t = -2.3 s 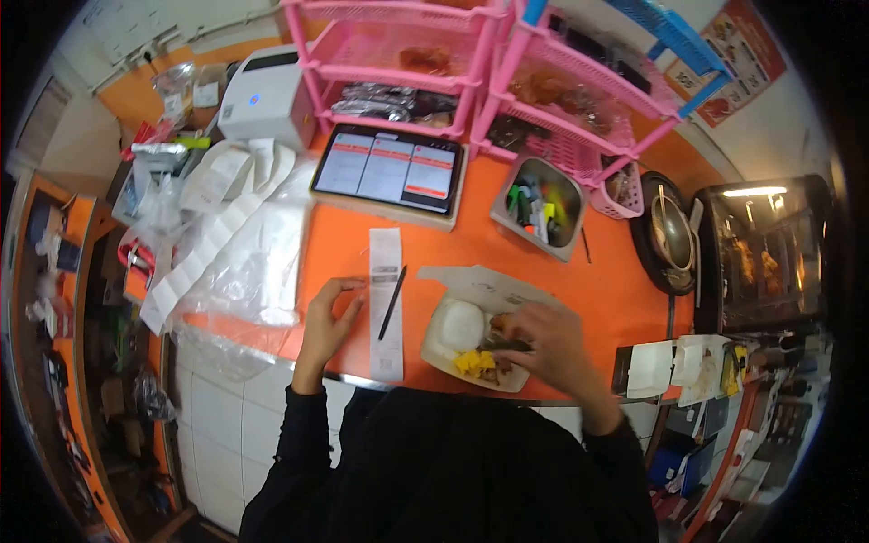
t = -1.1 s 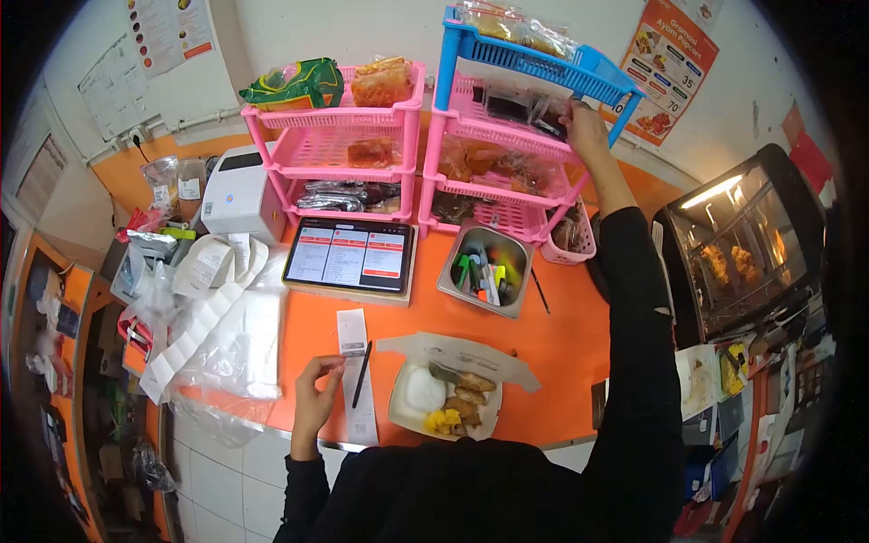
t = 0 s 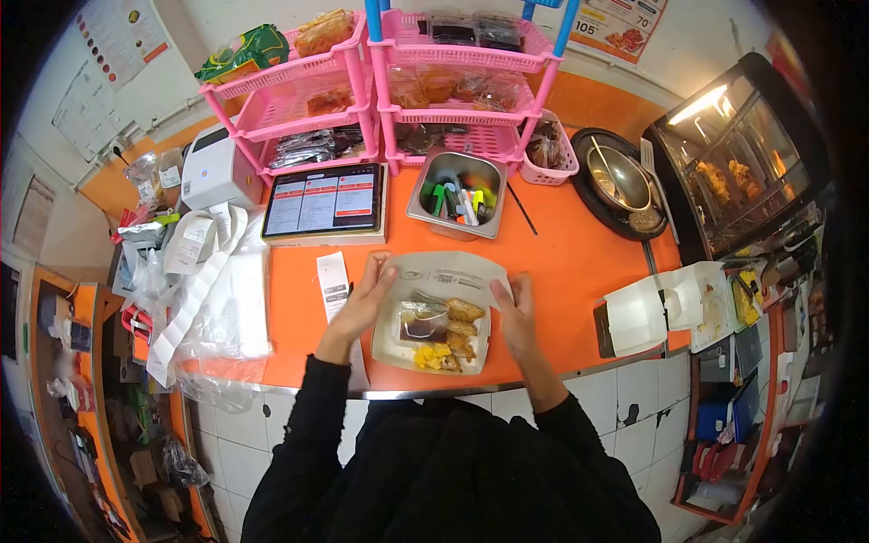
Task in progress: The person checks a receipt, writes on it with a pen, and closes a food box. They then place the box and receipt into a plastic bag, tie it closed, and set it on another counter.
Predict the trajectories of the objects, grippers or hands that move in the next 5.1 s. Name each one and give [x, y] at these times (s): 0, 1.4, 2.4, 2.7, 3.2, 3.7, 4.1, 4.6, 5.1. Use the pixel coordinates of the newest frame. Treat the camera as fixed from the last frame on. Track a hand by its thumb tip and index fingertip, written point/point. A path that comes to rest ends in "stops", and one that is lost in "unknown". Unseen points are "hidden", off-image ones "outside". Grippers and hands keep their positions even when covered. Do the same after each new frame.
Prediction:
clear plastic bag: hidden hidden [219, 320] [231, 302] [181, 309] [145, 264] [156, 288] [176, 308] [182, 300]
left hand: [392, 264]/[391, 275] [402, 359]/[385, 318] [186, 361]/[183, 355] [191, 342]/[184, 325] [212, 329]/[197, 295] [125, 275]/[142, 266] [122, 297]/[130, 279] [147, 319]/[141, 305] [186, 323]/[195, 320]
right hand: [496, 285]/[498, 283] [482, 348]/[480, 319] [211, 333]/[204, 326] [222, 327]/[226, 322] [144, 274]/[152, 284] [139, 311]/[139, 301] [205, 299]/[207, 287] [196, 310]/[198, 308] [176, 341]/[188, 331]

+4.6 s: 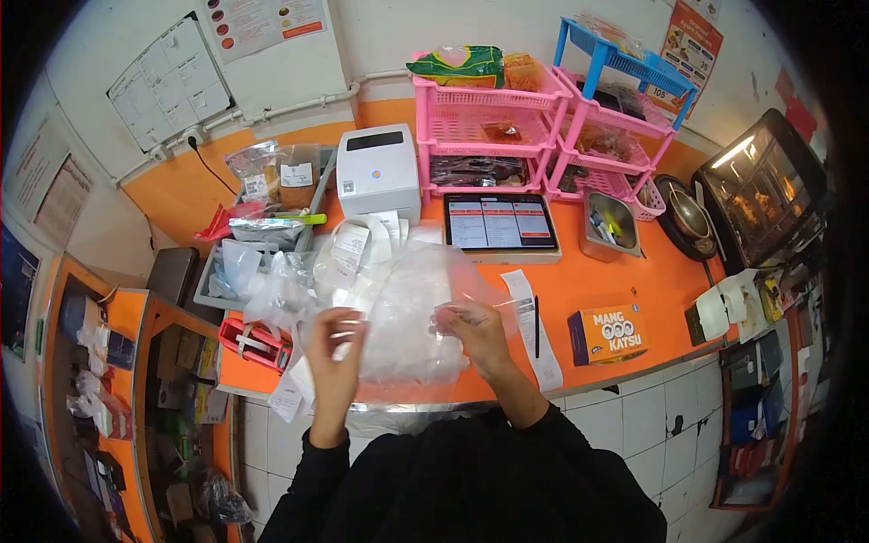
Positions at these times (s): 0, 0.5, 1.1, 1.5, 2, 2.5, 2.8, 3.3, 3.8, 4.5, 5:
clear plastic bag: [414, 312] [424, 304] [453, 326] [430, 365] [418, 354] [472, 327] [480, 311] [489, 326] [469, 302] [437, 332] [418, 339]
left hand: [362, 327]/[347, 310] [430, 331]/[435, 328] [406, 311]/[383, 340] [361, 350]/[360, 350] [349, 312]/[357, 295] [404, 293]/[423, 311] [404, 303]/[422, 300] [389, 298]/[410, 334] [455, 316]/[449, 290] [425, 339]/[416, 300] [289, 288]/[271, 278]
right hand: [441, 315]/[435, 314] [428, 351]/[438, 339] [532, 301]/[518, 295] [568, 338]/[570, 353] [597, 334]/[612, 320] [587, 282]/[587, 319] [606, 270]/[602, 310] [626, 272]/[619, 311] [513, 262]/[516, 246] [470, 357]/[449, 299] [458, 339]/[453, 312]

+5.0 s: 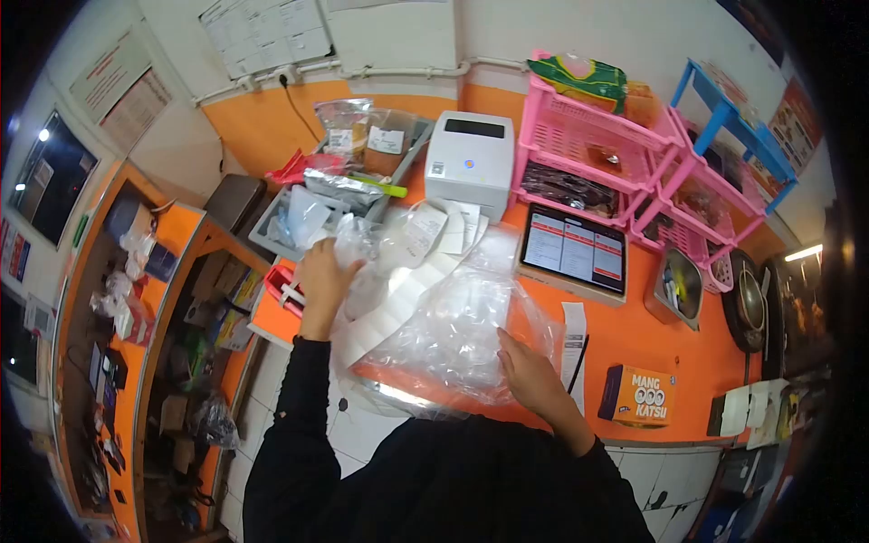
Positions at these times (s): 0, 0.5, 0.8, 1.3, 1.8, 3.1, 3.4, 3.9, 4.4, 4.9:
orange Mang Katsu food box: [638, 396] [638, 396] [634, 396] [632, 393] [627, 378] [626, 371] [620, 340] [481, 336] [538, 388] [662, 376]
clear plastic bag: [462, 339] [475, 338] [475, 338] [475, 338] [475, 338] [475, 338] [475, 338] [467, 351] [531, 351] [671, 356]
crumpled translucent plastic packet: [349, 244] [323, 232] [321, 204] [340, 249] stops
left hand: [351, 255]/[335, 240] [299, 226]/[303, 229] [311, 223]/[324, 214] [489, 359]/[489, 348] [469, 337]/[471, 331] [518, 333]/[520, 317] [452, 319]/[418, 298] [412, 306]/[423, 305] [531, 299]/[547, 284] [707, 321]/[711, 311]
right hand: [503, 358]/[507, 330] [655, 382]/[668, 364] [631, 438]/[653, 369] [635, 420]/[647, 367] [616, 412]/[642, 385] [627, 402]/[649, 396] [625, 383]/[652, 372] [496, 373]/[508, 352] [575, 388]/[566, 370] [704, 400]/[702, 392]

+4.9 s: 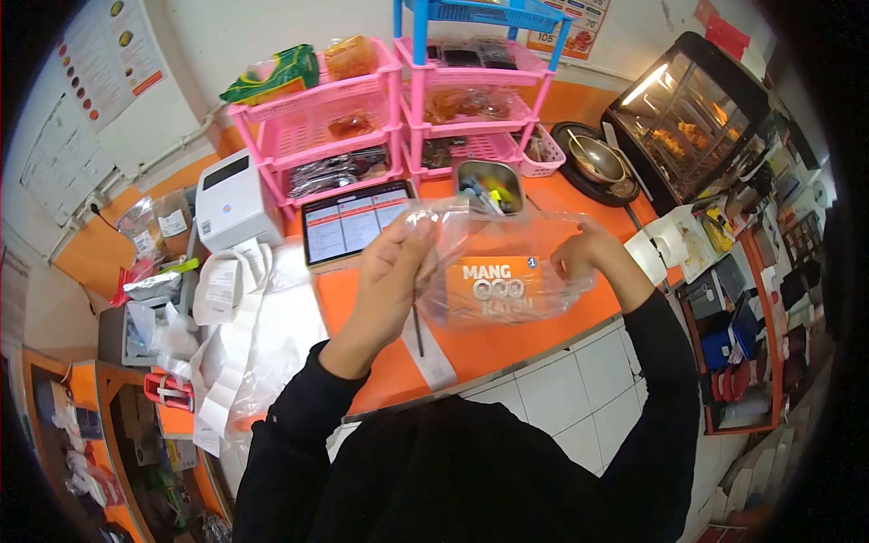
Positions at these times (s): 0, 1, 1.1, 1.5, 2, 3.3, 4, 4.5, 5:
orange Mang Katsu food box: [494, 289] [510, 302] [510, 302] [510, 302] [510, 302] [535, 311] [508, 316] [465, 304] [387, 334]
clear plastic bag: [496, 265] [530, 274] [541, 271] [595, 282] [526, 279] [531, 287] [528, 288] [442, 316] [428, 353]
paper receipt: [425, 346] [413, 329] [405, 287] [573, 166] [513, 293] [537, 301] [500, 300] [473, 298] [379, 331]
left hand: [428, 225]/[448, 208] [400, 299]/[386, 300] [394, 268]/[380, 276] [551, 244]/[490, 176] [485, 245]/[489, 228] [505, 292]/[506, 288] [510, 325]/[491, 282] [473, 309]/[453, 275] [422, 353]/[417, 324]
right hand: [575, 282]/[570, 275] [574, 295]/[583, 281] [585, 279]/[581, 260] [594, 185]/[562, 148] [538, 286]/[529, 283] [595, 315]/[589, 289] [504, 303]/[505, 288] [434, 340]/[423, 303] [380, 280]/[373, 278]

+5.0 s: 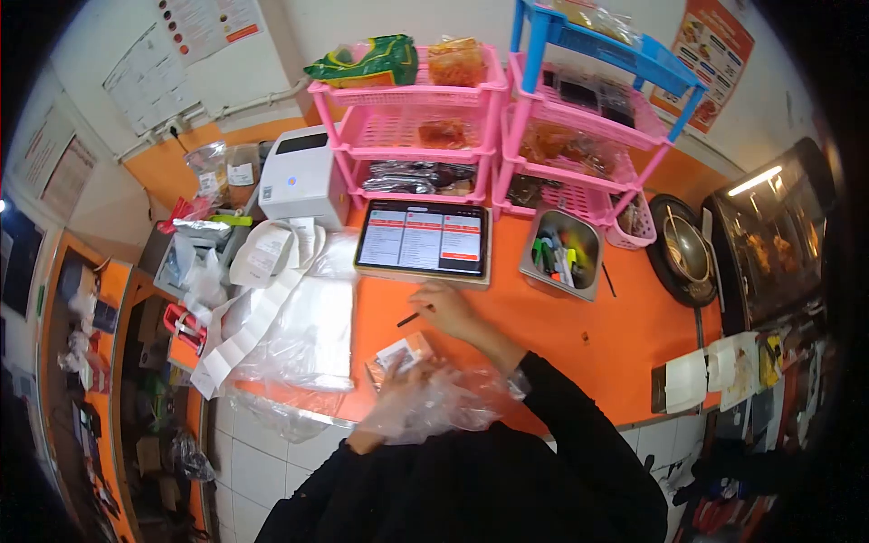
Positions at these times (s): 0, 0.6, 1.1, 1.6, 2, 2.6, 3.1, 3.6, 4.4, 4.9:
orange Mang Katsu food box: [405, 364] [403, 361] [409, 363] [407, 360] [405, 365] [412, 367] [409, 386] [417, 392] stops
clear plastic bag: [437, 396] [436, 394] [444, 392] [434, 389] [436, 396] [422, 388] [409, 380] [408, 372] stops
paper receipt: [399, 357] [400, 355] [405, 359] [401, 354] [399, 358] [405, 363] [416, 391] [429, 420] stops
left hand: [431, 395]/[437, 366] [429, 392]/[420, 382] [430, 399]/[427, 384] [413, 403]/[414, 392] [405, 410]/[406, 391] [399, 392]/[389, 384] [397, 393]/[395, 384] [407, 407]/[413, 396] [422, 394]/[420, 386] [422, 397]/[422, 388]
right hand: [420, 307]/[414, 302] [404, 315]/[404, 313] [464, 270]/[455, 247] [480, 282]/[477, 274] [442, 354]/[443, 350] [437, 392]/[432, 379] [415, 399]/[420, 389] [409, 378]/[425, 378] [435, 387]/[431, 381] [432, 388]/[428, 384]

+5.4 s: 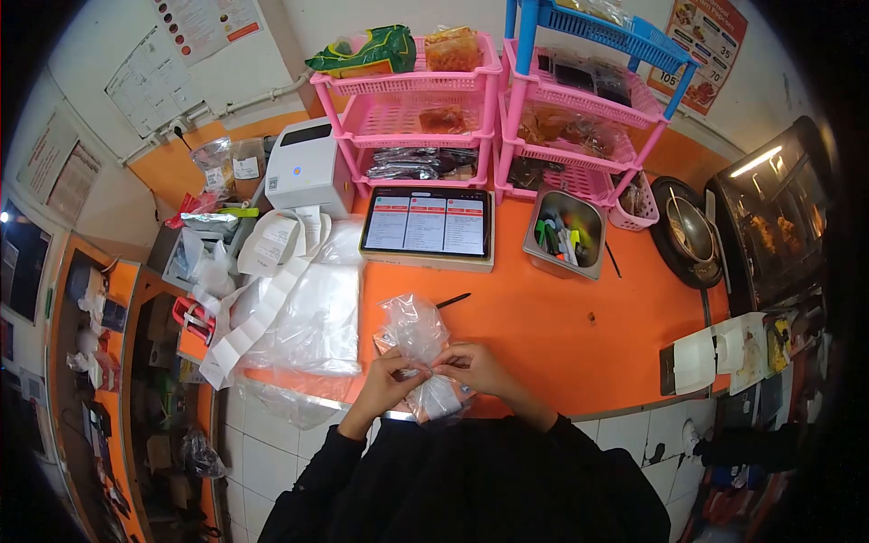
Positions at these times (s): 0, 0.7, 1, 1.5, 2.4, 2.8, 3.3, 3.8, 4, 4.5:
orange Mang Katsu food box: [425, 372] [425, 372] [425, 372] [425, 372] [425, 372] [425, 372] [425, 372] [425, 372] [425, 372] [403, 365]
clear plastic bag: [422, 353] [421, 352] [421, 353] [419, 352] [423, 356] [420, 355] [424, 356] [423, 362] [423, 362] [408, 382]
paper receipt: [436, 396] [436, 396] [436, 396] [436, 396] [436, 396] [436, 396] [436, 396] [436, 396] [436, 396] [389, 348]
left hand: [428, 378]/[427, 369] [430, 374]/[426, 364] [429, 372]/[421, 363] [427, 372]/[420, 363] [426, 373]/[423, 365] [427, 371]/[423, 364] [429, 371]/[419, 364] [398, 367]/[391, 363] [387, 371]/[380, 366] [328, 411]/[322, 410]
right hand: [437, 372]/[435, 365] [436, 370]/[436, 358] [443, 370]/[444, 356] [434, 378]/[436, 374] [430, 367]/[440, 368] [437, 376]/[436, 371] [439, 382]/[441, 380] [460, 379]/[460, 374] [447, 370]/[453, 352] [410, 379]/[406, 358]

